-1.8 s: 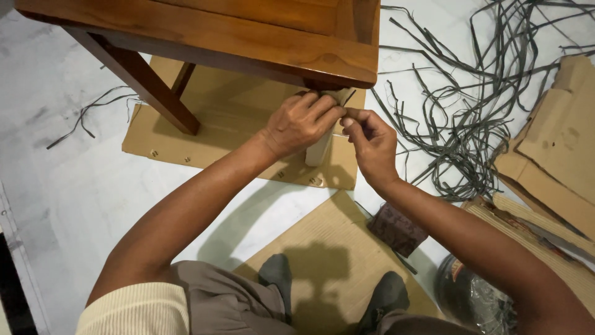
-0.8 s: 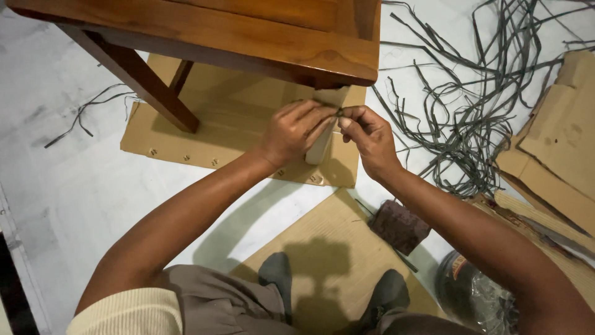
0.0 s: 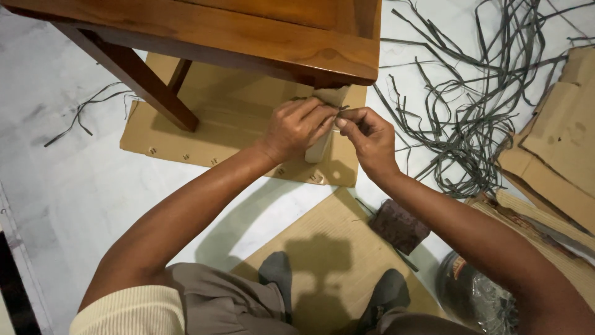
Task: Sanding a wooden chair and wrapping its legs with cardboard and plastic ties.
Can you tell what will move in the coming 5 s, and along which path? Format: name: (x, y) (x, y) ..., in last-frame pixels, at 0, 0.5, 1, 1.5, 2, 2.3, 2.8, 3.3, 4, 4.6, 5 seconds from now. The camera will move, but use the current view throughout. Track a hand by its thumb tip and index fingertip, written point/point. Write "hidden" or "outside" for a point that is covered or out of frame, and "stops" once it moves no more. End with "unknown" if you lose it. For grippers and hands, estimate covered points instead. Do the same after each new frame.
short black plastic tie: hidden hidden hidden hidden hidden hidden hidden (443, 157) (404, 161) (373, 152) (342, 156)
left hand: (331, 114)/(330, 112) (331, 110)/(327, 111) (333, 122)/(338, 117) (354, 164)/(350, 161) (352, 198)/(356, 188) (354, 198)/(357, 190) (358, 194)/(358, 187) (353, 194)/(355, 187) (367, 174)/(387, 158) (337, 166)/(337, 167) (335, 160)/(335, 161)
right hand: (339, 123)/(340, 120) (340, 132)/(341, 131) (336, 141)/(336, 138) (364, 161)/(363, 160) (432, 186)/(435, 172) (427, 178)/(427, 169) (456, 163)/(456, 161) (442, 163)/(439, 152) (400, 163)/(394, 156) (409, 147)/(407, 138) (347, 159)/(345, 145)

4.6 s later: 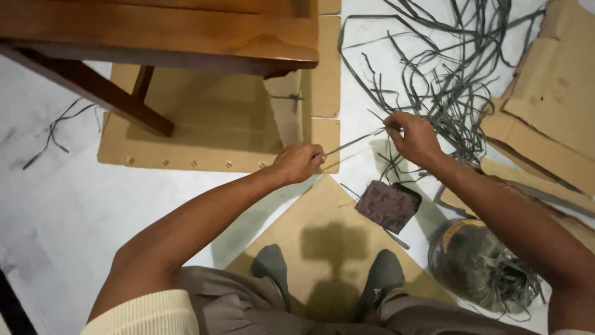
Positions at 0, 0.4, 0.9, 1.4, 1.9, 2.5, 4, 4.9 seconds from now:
short black plastic tie: (354, 141) (323, 149) (353, 96) (322, 89) (281, 98) (284, 111) (299, 121) (295, 124)
left hand: (320, 159)/(321, 161) (316, 154)/(317, 155) (269, 136)/(267, 141) (288, 91)/(291, 88) (269, 111)/(265, 121) (291, 130)/(291, 129) (303, 136)/(304, 129) (286, 127)/(292, 125)
right hand: (390, 131)/(387, 123) (328, 152)/(325, 138) (358, 98)/(364, 101) (317, 86)/(310, 89) (322, 95)/(321, 101) (313, 127)/(314, 127) (313, 130)/(307, 124) (307, 129)/(303, 127)

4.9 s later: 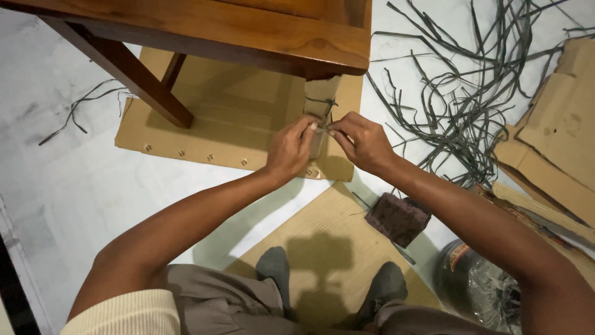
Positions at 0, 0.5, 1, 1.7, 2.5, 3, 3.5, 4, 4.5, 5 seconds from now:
left hand: (313, 128)/(319, 127) (315, 136)/(319, 131) (315, 137)/(321, 129) (318, 141)/(318, 137) (314, 138)/(312, 138) (321, 140)/(319, 138) (324, 132)/(319, 130) (319, 131)/(320, 122) (318, 126)/(323, 124) (325, 124)/(321, 124)
right hand: (333, 133)/(329, 130) (333, 129)/(332, 125) (332, 135)/(327, 132) (341, 130)/(340, 128) (345, 112)/(342, 111) (333, 129)/(331, 128) (329, 135)/(326, 130) (330, 131)/(328, 128) stops

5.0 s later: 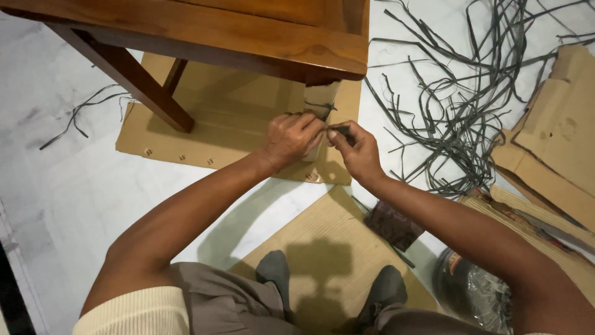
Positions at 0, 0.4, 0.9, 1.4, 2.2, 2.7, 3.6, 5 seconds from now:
left hand: (322, 129)/(318, 128) (323, 130)/(318, 129) (323, 128)/(320, 127) (321, 128)/(318, 128) (319, 131)/(316, 130) (318, 129)/(311, 128) (317, 138)/(325, 130) (352, 179)/(355, 173)
right hand: (331, 135)/(329, 133) (333, 131)/(337, 127) (331, 137)/(328, 133) (330, 135)/(327, 132) (326, 139)/(324, 133) (335, 139)/(333, 135) (335, 153)/(329, 145) (412, 143)/(411, 136)

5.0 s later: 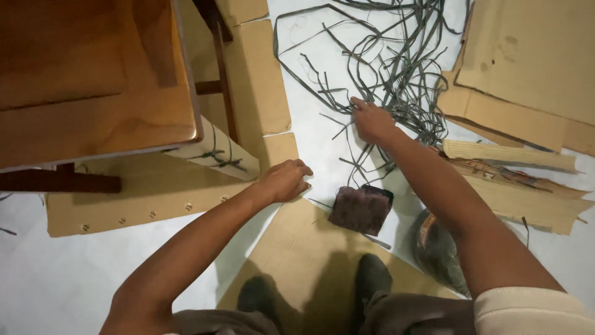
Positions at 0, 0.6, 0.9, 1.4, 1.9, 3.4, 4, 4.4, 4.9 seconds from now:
short black plastic tie: hidden hidden hidden hidden (365, 142) (370, 91) (305, 91) (255, 104) (249, 119)
long black plastic strip: (277, 57) (285, 64) (283, 76) (274, 74) stops
left hand: (306, 186)/(309, 176) (303, 181)/(307, 171) (302, 182)/(308, 168) (303, 182)/(306, 169) (305, 182)/(307, 169) (301, 175)/(306, 165) (275, 182)/(279, 174) (215, 170)/(210, 170) (210, 126)/(213, 127)
right hand: (359, 124)/(356, 115) (351, 138)/(343, 133) (324, 175)/(306, 172) (367, 141)/(367, 137) (370, 143)/(366, 139) (380, 94)/(376, 87) (322, 90)/(322, 93) (263, 103)/(265, 103) (247, 120)/(247, 124)

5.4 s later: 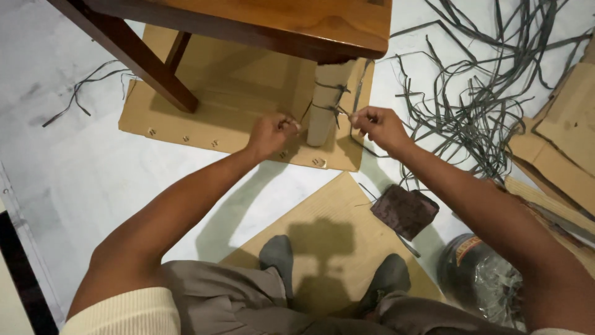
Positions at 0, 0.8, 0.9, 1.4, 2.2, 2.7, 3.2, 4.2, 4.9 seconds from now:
short black plastic tie: (338, 111) (327, 145) (328, 145) (329, 142) (324, 137) (326, 134) (324, 132) (329, 131) (329, 133)
left hand: (297, 130)/(295, 128) (329, 138)/(325, 140) (328, 140)/(326, 143) (331, 144)/(329, 148) (322, 152)/(320, 142) (318, 143)/(319, 141) (315, 139)/(318, 133) (314, 136)/(324, 133) (317, 141)/(321, 140)
right hand: (354, 121)/(353, 121) (335, 153)/(332, 156) (333, 155)/(331, 158) (339, 139)/(336, 135) (330, 137)/(331, 133) (333, 138)/(335, 141) (332, 135)/(332, 132) (332, 137)/(335, 140) (340, 137)/(339, 133)

